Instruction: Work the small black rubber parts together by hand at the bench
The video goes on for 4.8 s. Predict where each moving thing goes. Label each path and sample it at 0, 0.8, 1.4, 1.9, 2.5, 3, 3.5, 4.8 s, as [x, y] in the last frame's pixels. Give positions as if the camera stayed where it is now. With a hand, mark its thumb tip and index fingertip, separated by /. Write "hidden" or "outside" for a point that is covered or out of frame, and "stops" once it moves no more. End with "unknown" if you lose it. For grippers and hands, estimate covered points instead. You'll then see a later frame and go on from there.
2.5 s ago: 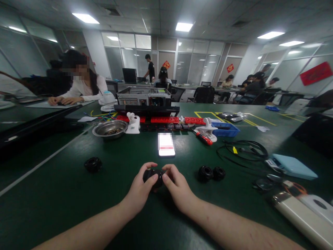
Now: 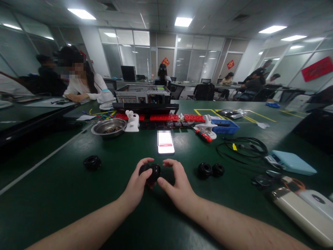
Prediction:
right hand: [161, 178]/[164, 163] [159, 181]/[162, 166] [162, 183]/[158, 165] [161, 180]/[158, 165] [160, 176]/[162, 171] [160, 181]/[159, 164] [161, 176]/[161, 171] [158, 186]/[160, 167]

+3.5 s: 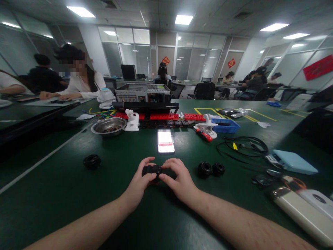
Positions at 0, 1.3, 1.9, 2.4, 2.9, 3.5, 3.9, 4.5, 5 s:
left hand: [155, 171]/[153, 160] [152, 166]/[156, 163] [153, 165]/[153, 161] [157, 176]/[152, 165] [157, 170]/[154, 162] [158, 168]/[156, 162] [158, 178]/[155, 158] [156, 166]/[154, 159] [152, 164]/[153, 157]
right hand: [161, 176]/[161, 170] [157, 185]/[160, 166] [159, 180]/[157, 166] [161, 174]/[162, 179] [163, 170]/[162, 172] [161, 175]/[163, 171] [160, 172]/[163, 179] [158, 180]/[161, 167] [159, 176]/[160, 171]

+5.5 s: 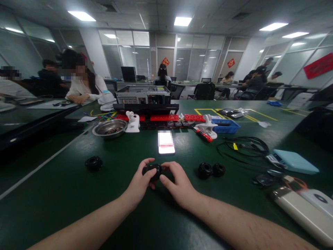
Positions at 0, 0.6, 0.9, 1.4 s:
right hand: [160, 177]/[161, 168] [160, 183]/[158, 168] [159, 178]/[160, 169] [159, 179]/[160, 172]

